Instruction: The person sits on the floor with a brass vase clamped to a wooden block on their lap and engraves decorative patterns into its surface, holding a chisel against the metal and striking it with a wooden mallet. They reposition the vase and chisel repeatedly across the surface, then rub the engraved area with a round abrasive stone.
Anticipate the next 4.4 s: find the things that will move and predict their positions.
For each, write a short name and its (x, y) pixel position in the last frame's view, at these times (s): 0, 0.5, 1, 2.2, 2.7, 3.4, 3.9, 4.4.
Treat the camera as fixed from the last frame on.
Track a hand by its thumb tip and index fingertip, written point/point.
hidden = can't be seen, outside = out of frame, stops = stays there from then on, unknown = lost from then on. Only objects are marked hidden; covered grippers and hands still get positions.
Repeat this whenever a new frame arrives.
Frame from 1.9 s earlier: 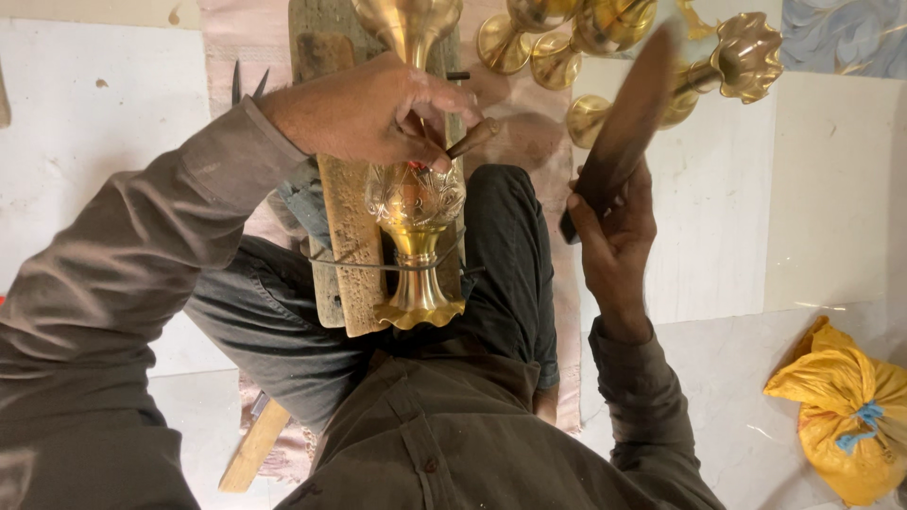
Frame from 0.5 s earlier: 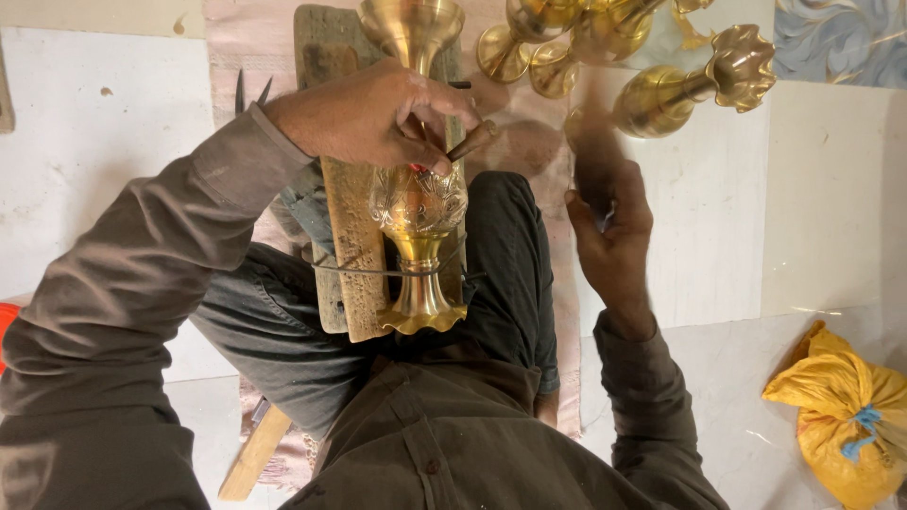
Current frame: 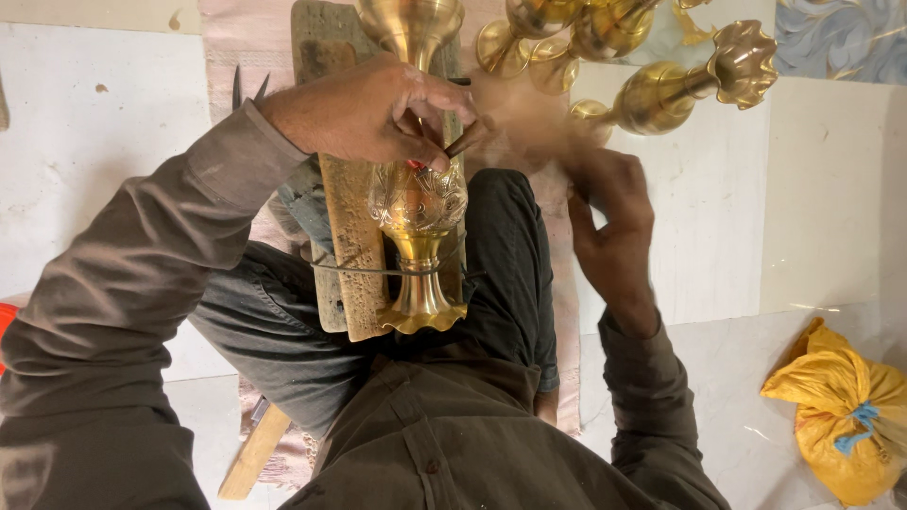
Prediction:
flat wooden mallet: (550, 135) (544, 128) (572, 125) (622, 102) (624, 88) (531, 133) (529, 202) (514, 209)
metal engraving chisel: (462, 142) (464, 137) (462, 134) (457, 131) (454, 128) (447, 103) (482, 152) (484, 148)
left hand: (446, 168)/(473, 116) (440, 161)/(470, 120) (444, 160)/(477, 112) (442, 155)/(474, 104) (443, 151)/(474, 101) (448, 130)/(473, 91) (463, 181)/(497, 129) (462, 175)/(496, 122)
right hand: (571, 199)/(571, 157) (588, 187)/(593, 132) (580, 182)/(601, 126) (582, 168)/(615, 110) (586, 167)/(631, 97) (568, 201)/(577, 140) (523, 264)/(546, 210) (536, 260)/(540, 210)

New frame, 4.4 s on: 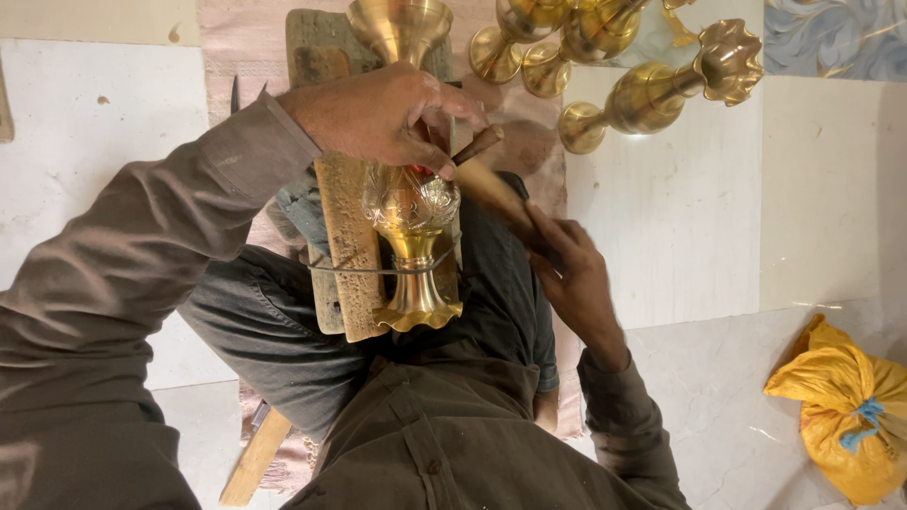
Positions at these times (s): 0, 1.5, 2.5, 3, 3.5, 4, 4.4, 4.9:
flat wooden mallet: (506, 208) (617, 155) (568, 183) (499, 204) (518, 189) (520, 182) (603, 122) (622, 111)
metal engraving chisel: (473, 147) (477, 154) (480, 157) (465, 62) (467, 119) (466, 129) stops
left hand: (453, 173)/(485, 121) (458, 178)/(494, 129) (452, 173)/(494, 134) (444, 95)/(462, 28) (452, 152)/(498, 91) (452, 160)/(487, 90) stops
right hand: (529, 258)/(531, 208) (562, 219)/(602, 167) (563, 225)/(593, 182) (522, 259)/(525, 210) (524, 248)/(540, 193) (526, 234)/(540, 179) (568, 195)/(596, 132) (571, 185)/(599, 134)

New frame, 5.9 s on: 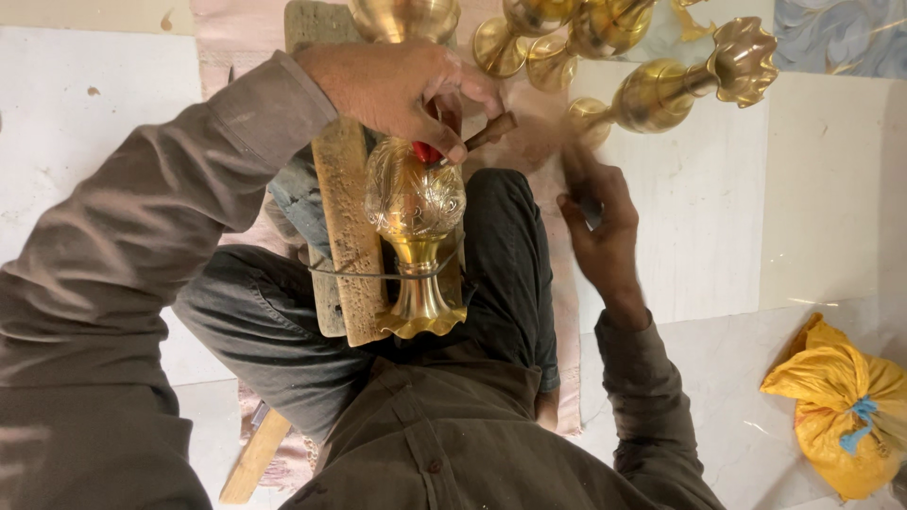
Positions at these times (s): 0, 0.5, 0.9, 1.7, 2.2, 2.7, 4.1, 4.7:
flat wooden mallet: (567, 153) (560, 152) (594, 167) (514, 186) (527, 166) (547, 139) (623, 88) (554, 110)
metal engraving chisel: (482, 137) (486, 137) (485, 141) (477, 77) (470, 108) (467, 111) (474, 114) (477, 112)
left hand: (459, 160)/(495, 114) (462, 160)/(497, 113) (460, 161)/(501, 124) (468, 107)/(485, 77) (454, 144)/(487, 80) (451, 144)/(481, 79) (453, 140)/(489, 85) (458, 143)/(493, 99)
right hand: (561, 202)/(578, 151) (568, 199)/(588, 148) (567, 204)/(583, 178) (533, 243)/(538, 189) (541, 222)/(550, 166) (574, 185)/(570, 131) (580, 150)/(610, 88) (567, 159)/(582, 101)

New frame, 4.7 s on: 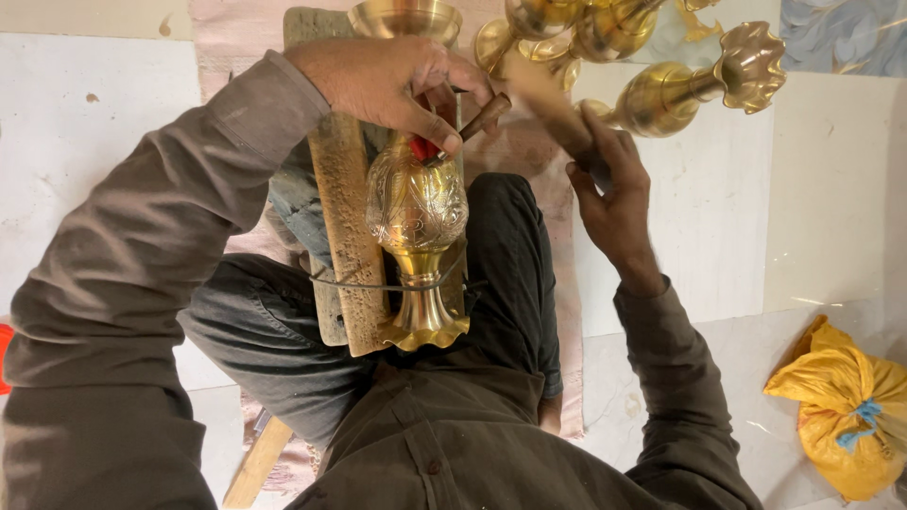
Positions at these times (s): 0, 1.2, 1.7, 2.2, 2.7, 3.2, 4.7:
flat wooden mallet: (557, 116) (523, 149) (519, 138) (555, 100) (538, 115) (539, 107) (519, 130)
metal engraving chisel: (479, 120) (461, 103) (462, 98) (439, 62) (446, 91) (449, 107) (448, 98)
left hand: (459, 153)/(495, 107) (452, 137)/(476, 75) (450, 135)/(471, 69) (439, 95)/(460, 53) (439, 123)/(462, 81) (438, 135)/(457, 94) (440, 132)/(465, 74)
right hand: (570, 165)/(586, 107) (549, 194)/(545, 135) (554, 191)/(546, 131) (562, 170)/(571, 111) (557, 185)/(565, 123) (554, 168)/(564, 102) (563, 160)/(541, 111)

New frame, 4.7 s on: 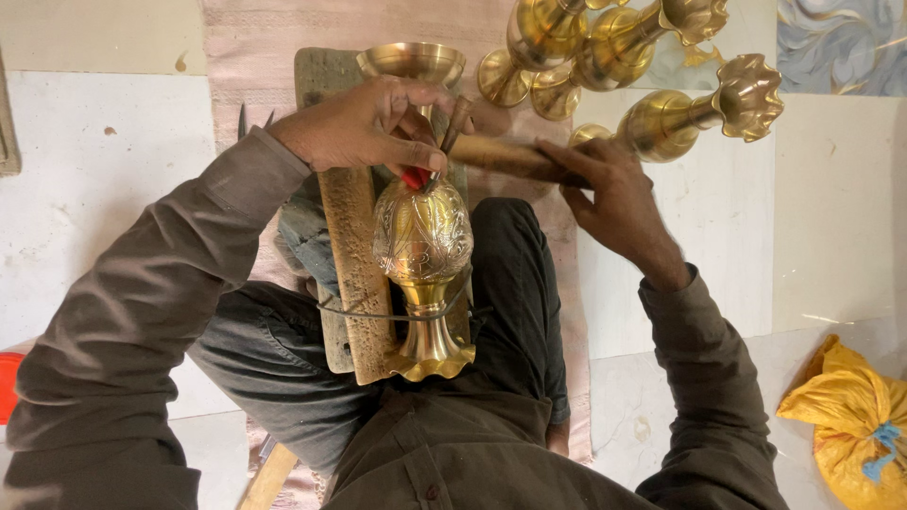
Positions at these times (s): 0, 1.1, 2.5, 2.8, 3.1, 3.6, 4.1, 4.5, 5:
flat wooden mallet: (522, 160) (534, 109) (544, 118) (531, 113) (538, 145) (525, 196) (507, 238) (510, 232) (531, 204)
metal engraving chisel: (452, 133) (455, 132) (456, 135) (458, 132) (459, 134) (460, 174) (438, 203) (430, 206) (457, 205)
left hand: (445, 166)/(469, 110) (449, 165)/(472, 119) (454, 168)/(478, 125) (452, 165)/(474, 122) (449, 163)/(475, 127) (451, 199)/(477, 163) (435, 222)/(444, 184) (419, 226)/(422, 179) (445, 224)/(468, 182)
right hand: (565, 188)/(542, 142) (564, 153)/(555, 92) (564, 161)/(565, 130) (572, 154)/(575, 99) (576, 173)/(556, 116) (536, 256)/(550, 201) (522, 293)/(534, 239) (548, 278)/(550, 231) (567, 258)/(571, 209)

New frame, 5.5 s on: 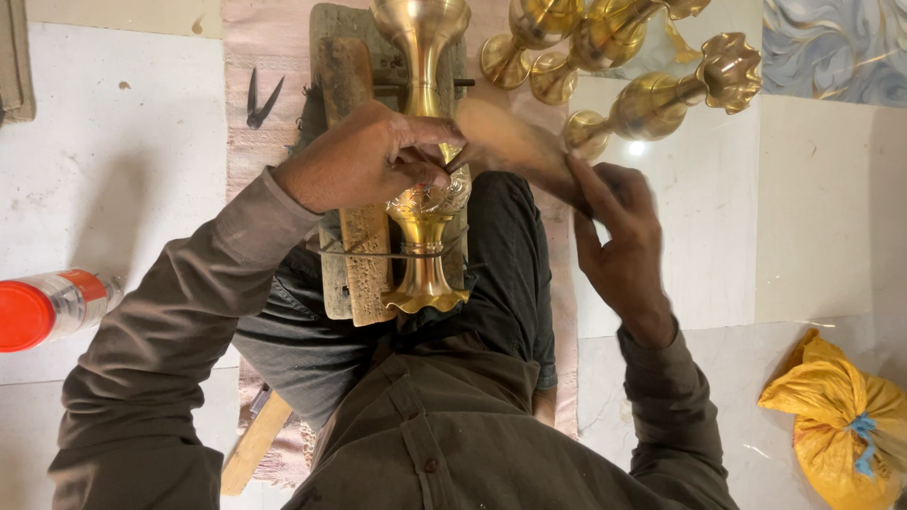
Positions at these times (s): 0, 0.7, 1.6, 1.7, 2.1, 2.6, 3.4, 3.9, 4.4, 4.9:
flat wooden mallet: (530, 154) (630, 124) (581, 149) (612, 134) (557, 147) (590, 149) (529, 165) (500, 159) (435, 45) (403, 61)
metal engraving chisel: (458, 160) (459, 159) (459, 162) (460, 162) (459, 161) (457, 165) (449, 169) (407, 153) (382, 161) (387, 164)
left hand: (437, 172)/(472, 136) (441, 178)/(474, 136) (441, 180)/(475, 145) (442, 179)/(474, 144) (434, 167)/(475, 139) (437, 184)/(469, 150) (430, 180)/(466, 146) (412, 171)/(397, 121) (405, 173)/(374, 130) (410, 176)/(378, 129)
right hand: (581, 212)/(576, 162) (590, 206)/(640, 145) (574, 209)/(610, 156) (576, 201)/(614, 156) (573, 203)/(594, 150) (578, 206)/(609, 159) (583, 212)/(571, 175) (564, 193)/(538, 152) (554, 107)/(504, 31) (519, 68)/(454, 22)

